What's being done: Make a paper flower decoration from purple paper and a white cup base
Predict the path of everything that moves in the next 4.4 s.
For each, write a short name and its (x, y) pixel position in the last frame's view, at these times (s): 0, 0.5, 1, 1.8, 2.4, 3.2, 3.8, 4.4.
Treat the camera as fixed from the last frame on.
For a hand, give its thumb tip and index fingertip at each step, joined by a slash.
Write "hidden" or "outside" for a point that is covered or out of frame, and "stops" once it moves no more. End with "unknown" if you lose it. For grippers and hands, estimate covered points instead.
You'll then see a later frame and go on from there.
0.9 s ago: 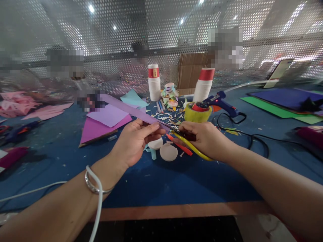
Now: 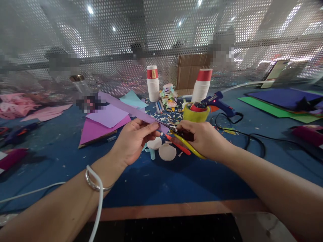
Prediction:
light purple paper strip: (134, 112) (130, 116) (142, 117) (140, 120) (138, 118) (138, 120) (141, 123) (146, 120)
left hand: (161, 123)/(158, 125) (166, 128)/(164, 132) (160, 125)/(157, 128) (164, 129)/(165, 133) (164, 128)/(165, 132) (166, 130)/(166, 134) (168, 132)/(167, 134) (165, 129)/(163, 134)
right hand: (170, 141)/(180, 138) (170, 139)/(180, 139) (175, 139)/(182, 140) (177, 140)/(180, 137) (176, 139)/(180, 137) (179, 140)/(183, 139) stops

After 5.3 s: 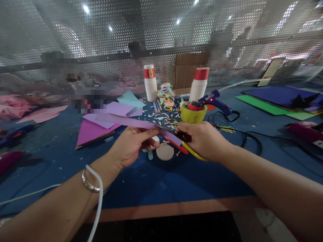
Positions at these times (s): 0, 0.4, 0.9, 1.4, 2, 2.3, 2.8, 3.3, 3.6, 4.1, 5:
light purple paper strip: (140, 124) (143, 119) (152, 122) (138, 114) (140, 119) (137, 116) (143, 121) (154, 132) (162, 135) (171, 129) (170, 129)
large scissors with yellow and red handles: (184, 141) (188, 134) (185, 135) (176, 164) (176, 169) (175, 172) (175, 165) stops
left hand: (162, 131)/(161, 131) (158, 126)/(157, 130) (160, 129)/(160, 130) (146, 115)/(147, 116) (145, 117)/(147, 115) (144, 115)/(146, 114) (148, 118)/(150, 117) (158, 126)/(157, 125) (164, 129)/(164, 141) (166, 137)/(166, 149) (172, 142)/(166, 146)
right hand: (178, 140)/(179, 138) (180, 132)/(182, 130) (185, 133)/(184, 129) (175, 163)/(175, 160) (175, 171)/(167, 166) (176, 174)/(165, 167) (176, 169)/(166, 163) (172, 145)/(164, 136) (172, 132)/(174, 138) (170, 129)/(173, 130) (170, 128)/(180, 117)

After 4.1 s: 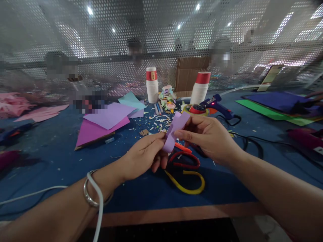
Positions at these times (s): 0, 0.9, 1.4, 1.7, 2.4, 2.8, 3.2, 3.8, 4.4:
light purple paper strip: (174, 132) (172, 132) (173, 133) (173, 134) (173, 133) (173, 132) (173, 130) (142, 127) (149, 132)
small dark-handled snips: (199, 147) (199, 147) (199, 147) (199, 147) (199, 147) (199, 147) (199, 147) (196, 145) (189, 138)
left hand: (169, 139)/(168, 152) (175, 145)/(168, 149) (173, 146)/(165, 150) (174, 147)/(166, 148) (174, 144)/(164, 150) (174, 141)/(168, 145) (171, 138)/(165, 142) (142, 117)/(139, 117) (154, 128)/(153, 125)
right hand: (174, 132)/(176, 132) (173, 130)/(183, 120) (176, 127)/(181, 126) (177, 123)/(183, 128) (179, 123)/(184, 129) (179, 122)/(183, 127) (182, 120)/(184, 127) (184, 135)/(190, 139) (186, 131)/(191, 135)

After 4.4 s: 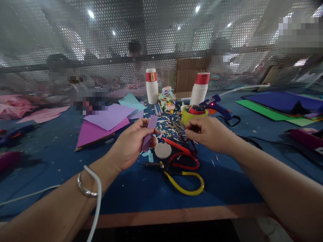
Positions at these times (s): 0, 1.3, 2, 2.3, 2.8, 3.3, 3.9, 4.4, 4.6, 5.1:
light purple paper strip: (149, 133) (155, 136) (157, 135) (161, 131) (169, 138) (170, 137) (165, 133) (158, 123) (156, 124) (159, 140)
small dark-handled snips: (189, 139) (180, 134) (181, 133) (182, 133) (183, 138) (186, 126) (189, 118) (187, 120) (184, 125) (183, 125)
left hand: (153, 130)/(153, 126) (163, 123)/(164, 132) (162, 124)/(165, 132) (166, 126)/(168, 138) (174, 137)/(169, 154) (174, 137)/(171, 152) (163, 138)/(161, 139) (152, 118)/(148, 121) (152, 118)/(149, 121) (155, 138)/(160, 134)
right hand: (185, 132)/(190, 136) (176, 121)/(181, 137) (175, 120)/(183, 137) (176, 120)/(183, 138) (173, 127)/(180, 144) (177, 116)/(184, 134) (175, 129)/(181, 130) (172, 129)/(180, 132) (169, 133)/(180, 138) (171, 135)/(177, 139)

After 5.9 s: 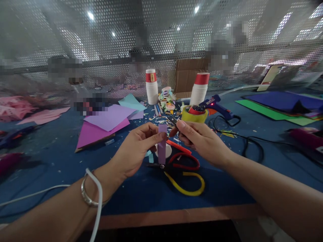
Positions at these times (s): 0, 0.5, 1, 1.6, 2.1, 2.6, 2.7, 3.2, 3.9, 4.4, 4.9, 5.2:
light purple paper strip: (162, 145) (165, 144) (169, 148) (172, 149) (158, 149) (153, 145) (152, 143) (162, 139) (162, 141) (156, 148) (160, 150) (162, 150)
small dark-handled snips: (178, 129) (176, 133) (176, 136) (175, 134) (175, 135) (174, 131) (174, 132) (174, 136) (174, 139) (179, 130) (183, 127) (184, 125)
left hand: (169, 132)/(160, 137) (171, 132)/(160, 138) (173, 135)/(163, 141) (175, 136)/(162, 142) (171, 136)/(160, 138) (168, 133)/(157, 137) (169, 133)/(158, 136) (171, 141)/(162, 144) (171, 147)/(161, 147) (171, 140)/(161, 143) (176, 141)/(168, 148) (175, 143)/(171, 150)
right hand: (176, 119)/(173, 139) (172, 124)/(176, 143) (170, 126)/(181, 144) (170, 127)/(179, 144) (170, 125)/(180, 146) (172, 124)/(181, 143) (171, 126)/(181, 145) (168, 131)/(181, 147) (167, 134)/(184, 150) (175, 122)/(178, 140) (168, 134)/(176, 138) (170, 132)/(176, 137)

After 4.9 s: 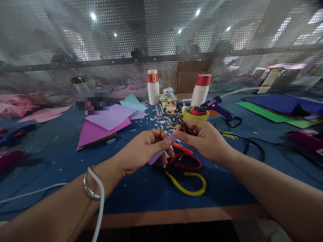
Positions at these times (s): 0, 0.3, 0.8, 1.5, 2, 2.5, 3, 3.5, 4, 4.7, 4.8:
light purple paper strip: (162, 149) (164, 150) (165, 136) (164, 125) (166, 133) (162, 130) (163, 131) (164, 134) (168, 136) (172, 131) (171, 129)
small dark-handled snips: (186, 126) (186, 125) (185, 121) (183, 125) (179, 130) (176, 133) (177, 133) (177, 134) (181, 135) hidden hidden
left hand: (179, 140)/(170, 147) (177, 142)/(173, 149) (172, 131)/(170, 134) (172, 127)/(169, 132) (163, 125)/(159, 128) (161, 128)/(160, 130) (161, 128)/(162, 131) (163, 132)/(165, 132) (167, 131)/(167, 134) (167, 125)/(166, 129) (167, 124)/(166, 128)
right hand: (170, 133)/(178, 138) (173, 131)/(178, 136) (173, 128)/(175, 130) (170, 135)/(175, 138) (171, 135)/(176, 140) (169, 139)/(173, 138) (169, 141)/(177, 140) (171, 141)/(176, 144) (171, 138)/(179, 145) (178, 123)/(185, 136) (178, 123)/(186, 135)

